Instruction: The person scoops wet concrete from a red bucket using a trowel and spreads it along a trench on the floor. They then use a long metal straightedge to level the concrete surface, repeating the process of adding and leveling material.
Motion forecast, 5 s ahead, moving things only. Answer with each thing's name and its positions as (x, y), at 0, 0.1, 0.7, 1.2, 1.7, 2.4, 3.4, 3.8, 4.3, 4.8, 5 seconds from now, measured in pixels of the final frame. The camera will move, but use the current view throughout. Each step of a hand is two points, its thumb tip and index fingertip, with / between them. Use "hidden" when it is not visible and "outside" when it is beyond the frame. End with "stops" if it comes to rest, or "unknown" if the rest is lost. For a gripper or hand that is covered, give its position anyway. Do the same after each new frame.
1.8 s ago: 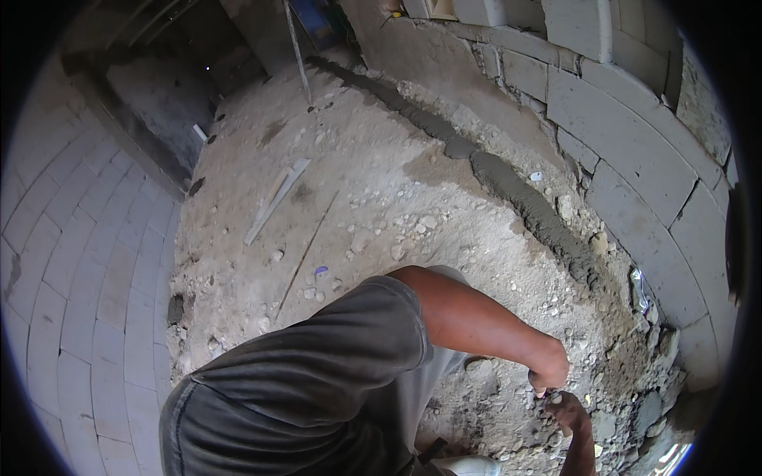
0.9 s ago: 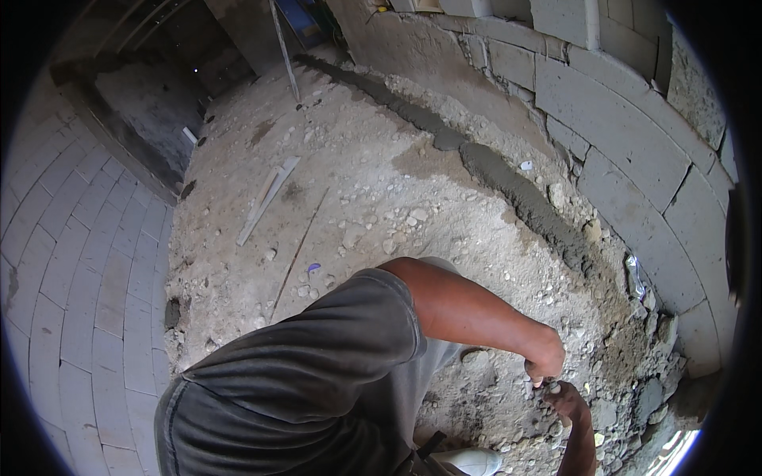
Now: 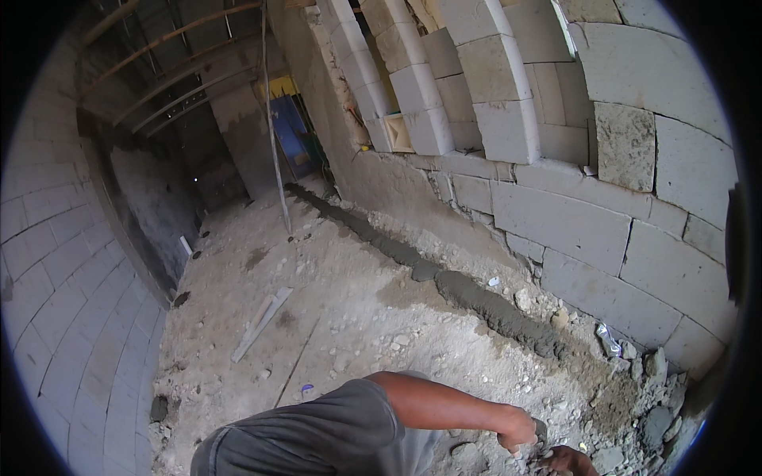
metal trowel with wooden handle: (539, 432) (539, 433) (541, 431) (528, 432) (538, 437) (532, 432) (531, 440) (531, 436) (541, 427) (573, 405) (577, 412)
pale chunk of stone: (523, 300) (523, 300) (523, 300) (523, 300) (523, 300) (523, 300) (524, 300) (501, 273) (387, 381) hidden hidden
left hand: (508, 455)/(520, 440) (509, 456)/(522, 441) (509, 456)/(520, 440) (498, 456)/(508, 442) (509, 452)/(518, 439) (523, 400)/(527, 385) (525, 293)/(513, 291) (496, 267)/(488, 268) (392, 377)/(396, 346) (531, 399)/(555, 373) (492, 421)/(507, 405)
right hand: (543, 460)/(538, 459) (541, 462)/(537, 461) (539, 464)/(547, 459) (528, 466)/(533, 462) (537, 469)/(550, 456) (540, 470)/(551, 458) (548, 467)/(546, 466) (537, 470)/(545, 472) (552, 459)/(559, 453) (578, 440)/(588, 436) (582, 449)/(590, 446)

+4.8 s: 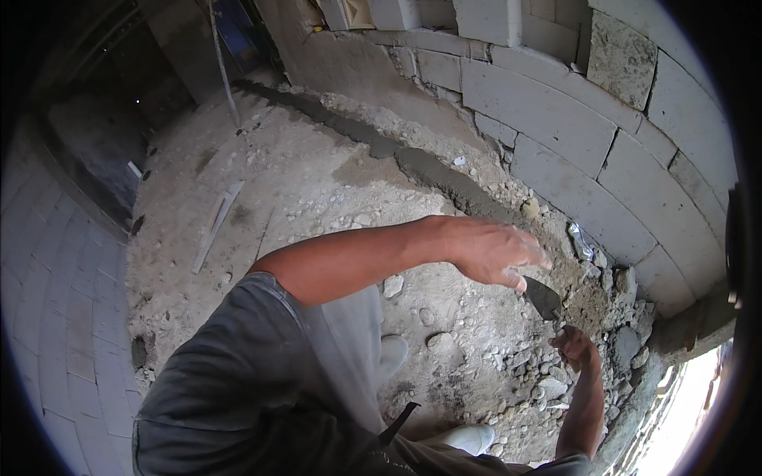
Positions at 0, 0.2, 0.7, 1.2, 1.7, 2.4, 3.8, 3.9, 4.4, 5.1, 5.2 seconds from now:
metal trowel with wooden handle: (545, 302) (550, 310) (553, 319) (550, 317) (546, 319) stops
left hand: (520, 286)/(543, 260) (470, 309)/(484, 292) (481, 337)/(492, 321) (476, 332)/(489, 313) (471, 329)/(488, 312) (476, 332)/(491, 313) stops
right hand: (552, 341)/(561, 338) (557, 352)/(563, 350) (559, 358)/(565, 356) (554, 356)/(559, 359) (541, 358)/(547, 364) stops

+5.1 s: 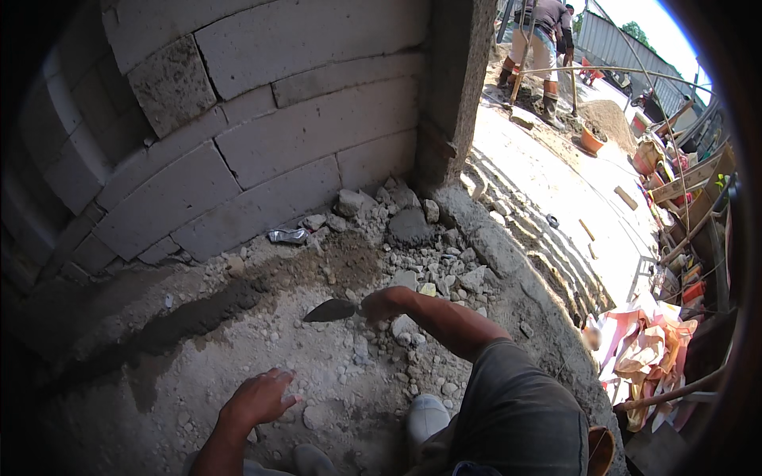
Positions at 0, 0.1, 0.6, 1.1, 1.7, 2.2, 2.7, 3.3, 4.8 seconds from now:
right hand: (369, 326)/(378, 322) (367, 325)/(376, 321) (355, 323)/(361, 317) stops

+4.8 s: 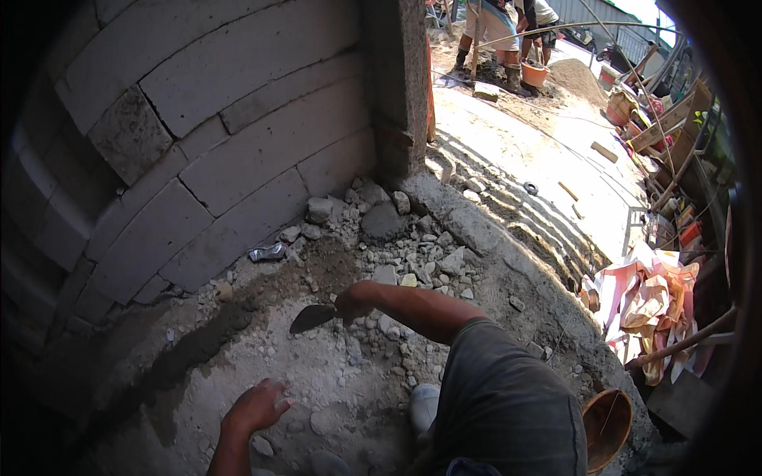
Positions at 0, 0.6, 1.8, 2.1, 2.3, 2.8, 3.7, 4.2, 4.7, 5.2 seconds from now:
metal trowel with wooden handle: (317, 315) (316, 316) (318, 316) (317, 316) (317, 316) (317, 315) (319, 316) (320, 317) (318, 316) (300, 359)
right hand: (347, 328)/(354, 320) (346, 327)/(353, 318) (347, 327)/(355, 318) (348, 328)/(355, 318) (348, 327)/(354, 318) (348, 328)/(353, 321) (349, 328)/(356, 321) (349, 329)/(356, 321) (348, 327)/(355, 321) (341, 365)/(337, 354)

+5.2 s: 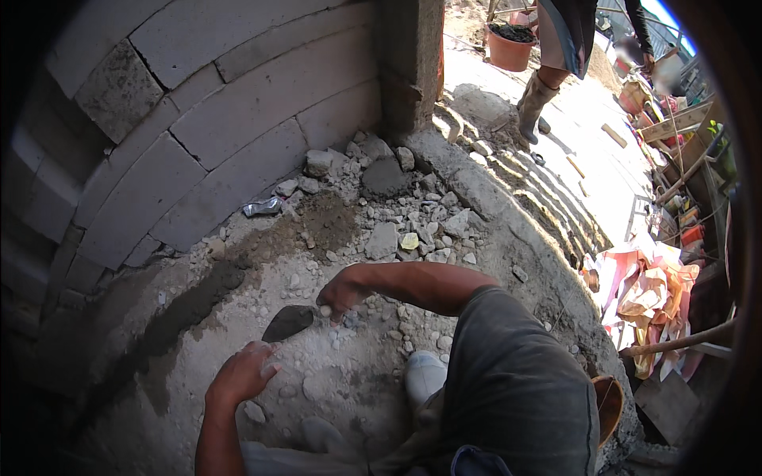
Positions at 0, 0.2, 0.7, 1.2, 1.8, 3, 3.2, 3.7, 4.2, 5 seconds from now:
metal trowel with wooden handle: (294, 320) (296, 322) (287, 98) (601, 176) (595, 166) (482, 144) (466, 188) (293, 224) (324, 193) (313, 321)
red bucket with yellow handle: (511, 48) (511, 48) (511, 48) (511, 48) (494, 255) (461, 268) (445, 289) (305, 359) (259, 335) (266, 349)
left hand: (277, 369)/(274, 348) (277, 367)/(273, 347) (263, 351)/(257, 332) (433, 224)/(429, 214) (537, 188)/(526, 192) (433, 208)/(442, 228) (384, 244)/(396, 273) (235, 314)/(248, 332) (213, 362)/(222, 374) (242, 357)/(260, 357)
right hand: (336, 327)/(333, 315) (338, 327)/(333, 316) (353, 176)/(363, 150) (620, 84)/(609, 77) (608, 99)/(603, 91) (490, 177)/(492, 176) (463, 203)/(457, 195) (297, 255)/(298, 253) (361, 249)/(372, 216) (353, 349)/(348, 336)

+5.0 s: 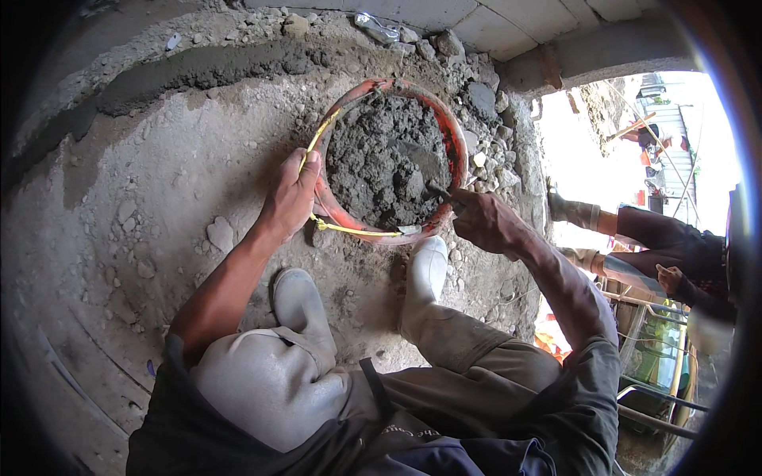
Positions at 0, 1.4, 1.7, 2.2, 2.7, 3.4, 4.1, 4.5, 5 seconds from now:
metal trowel with wooden handle: (426, 167) (387, 38) (380, 55) (370, 69) (399, 80) (406, 151) (414, 191) (418, 191) (480, 66)
red bucket with yellow handle: (387, 162) (351, 176) (349, 179) (348, 179) (353, 176) (365, 162) (364, 166) (369, 165) (355, 172)
left hand: (315, 152)/(324, 163) (239, 190)/(254, 189) (239, 193)/(252, 190) (241, 194)/(254, 191) (242, 188)/(255, 183) (274, 166)/(292, 183) (264, 166)/(277, 162) (266, 160)/(285, 158) (241, 175)/(267, 175)
right hand: (462, 219)/(454, 204) (422, 68)/(427, 67) (410, 80)/(412, 84) (385, 104)/(388, 100) (421, 104)/(422, 109) (455, 179)/(450, 175) (443, 209)/(439, 201) (450, 204)/(433, 185) (519, 107)/(518, 106)

